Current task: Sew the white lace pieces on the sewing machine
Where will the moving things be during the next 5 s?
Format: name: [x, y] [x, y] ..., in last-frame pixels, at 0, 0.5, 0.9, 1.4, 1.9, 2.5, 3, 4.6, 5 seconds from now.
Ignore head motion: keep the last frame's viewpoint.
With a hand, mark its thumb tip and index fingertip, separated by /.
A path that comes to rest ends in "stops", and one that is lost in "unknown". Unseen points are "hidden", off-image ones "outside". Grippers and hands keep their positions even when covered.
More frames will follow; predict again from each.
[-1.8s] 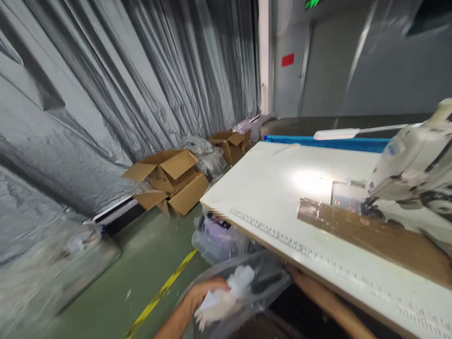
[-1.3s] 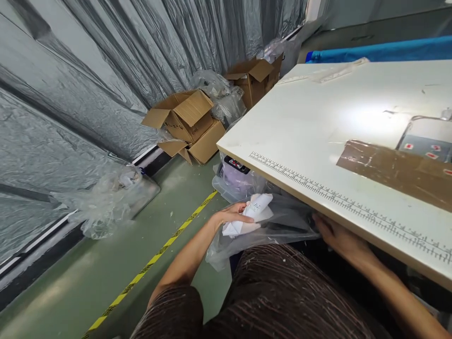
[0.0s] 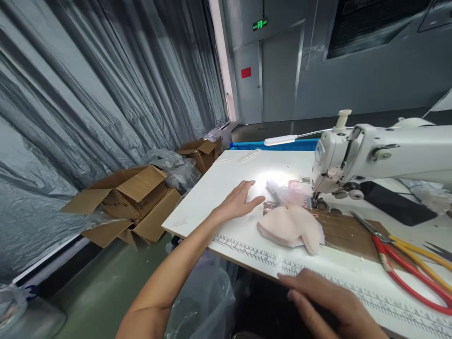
pale pink and rose mesh fabric pieces: [291, 222] [290, 221] [288, 223] [287, 235] [293, 240] [301, 251] [289, 246] hidden hidden
white paper pattern with dots: [277, 190] [273, 187] [270, 189] [273, 195] [281, 193] [268, 204] [271, 199] hidden hidden
clear plastic bag: [201, 301] [201, 301] [201, 301] [201, 301] [201, 301] [201, 301] [201, 301] outside outside
thin rubber band: hidden hidden hidden hidden hidden [262, 208] [242, 211] stops
left hand: [265, 200]/[259, 185] [283, 211]/[281, 211] [295, 303]/[287, 290] [272, 204]/[268, 196] [279, 201]/[279, 204] [259, 198]/[253, 206] [246, 204]/[248, 196] unknown
right hand: [304, 295]/[285, 268] [312, 214]/[304, 210] [295, 192]/[292, 215] [276, 218]/[274, 211] [283, 214]/[287, 217] [276, 222]/[271, 225] [280, 213]/[274, 214] outside unknown

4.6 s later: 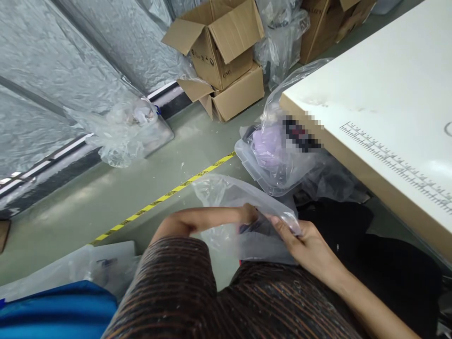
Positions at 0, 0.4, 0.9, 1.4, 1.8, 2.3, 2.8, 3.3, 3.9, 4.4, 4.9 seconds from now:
clear plastic bag: [244, 221] [248, 218] [253, 215] [258, 212] outside stops

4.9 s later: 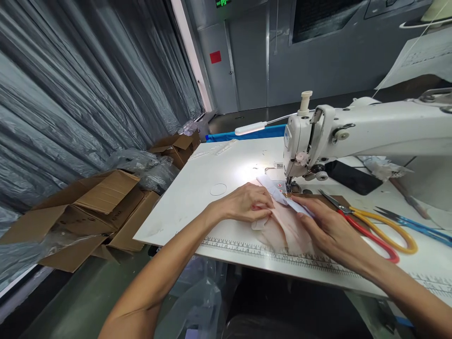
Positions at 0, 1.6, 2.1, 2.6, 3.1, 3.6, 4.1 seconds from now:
pale pink and rose mesh fabric pieces: [281, 227] [252, 211] [245, 209] [251, 209] [256, 212] stops
left hand: [271, 213]/[274, 213] [234, 245]/[243, 242] [223, 234]/[221, 231] [240, 197]/[245, 185] [239, 197]/[241, 199] [243, 201]/[250, 192] [245, 201]/[259, 185]

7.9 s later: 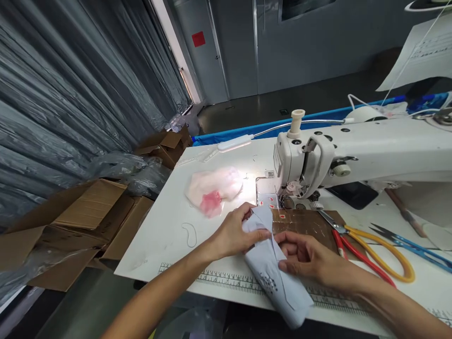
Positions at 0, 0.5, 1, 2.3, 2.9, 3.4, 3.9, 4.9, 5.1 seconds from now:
white paper pattern with dots: [273, 266] [271, 233] [255, 224] [270, 245] [283, 313] [285, 300] [286, 298] outside outside
plain white paper pattern: hidden hidden hidden hidden [242, 271] [239, 281] [236, 276] [297, 281] [297, 281]
left hand: [273, 235]/[263, 219] [266, 222]/[253, 199] [249, 216]/[247, 180] [277, 281]/[278, 241] outside/[291, 337] outside outside unknown
right hand: [278, 272]/[268, 250] [273, 225]/[270, 222] [284, 231]/[276, 219] [297, 240]/[292, 245] [295, 246]/[288, 245] [308, 273]/[305, 273] [318, 291]/[305, 263] [380, 312]/[373, 276] outside

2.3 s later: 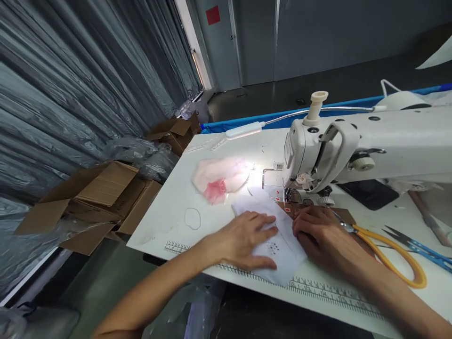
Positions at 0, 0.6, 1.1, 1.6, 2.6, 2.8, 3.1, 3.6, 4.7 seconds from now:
white paper pattern with dots: [271, 235] [278, 300] [281, 289] [282, 288] outside outside outside [438, 318] [371, 249]
plain white paper pattern: hidden [241, 256] [238, 265] [235, 260] [296, 272] [296, 272] [296, 272] [296, 260] [278, 273]
left hand: [275, 270]/[280, 233] [274, 328]/[284, 320] outside/[296, 326] [270, 323]/[290, 338] unknown
right hand: [300, 233]/[294, 238] [298, 239]/[290, 237] [307, 266]/[305, 266] [317, 284]/[306, 257] [381, 312]/[379, 277] outside outside outside/[447, 292] unknown

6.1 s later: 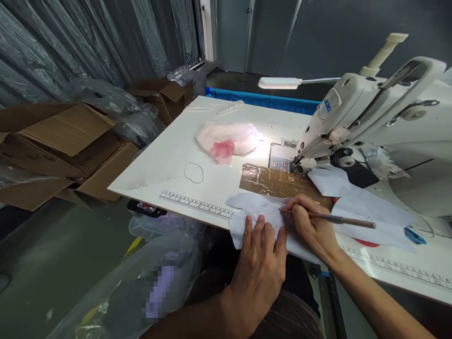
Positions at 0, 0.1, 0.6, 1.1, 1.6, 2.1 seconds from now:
brown pencil: [328, 218] [332, 216] [351, 230] [358, 229] [361, 227] [368, 234]
right hand: [293, 208]/[287, 216] [297, 209]/[293, 219] [313, 220]/[308, 231] [319, 219]/[315, 232] [324, 217]/[320, 230] [331, 220]/[324, 231]

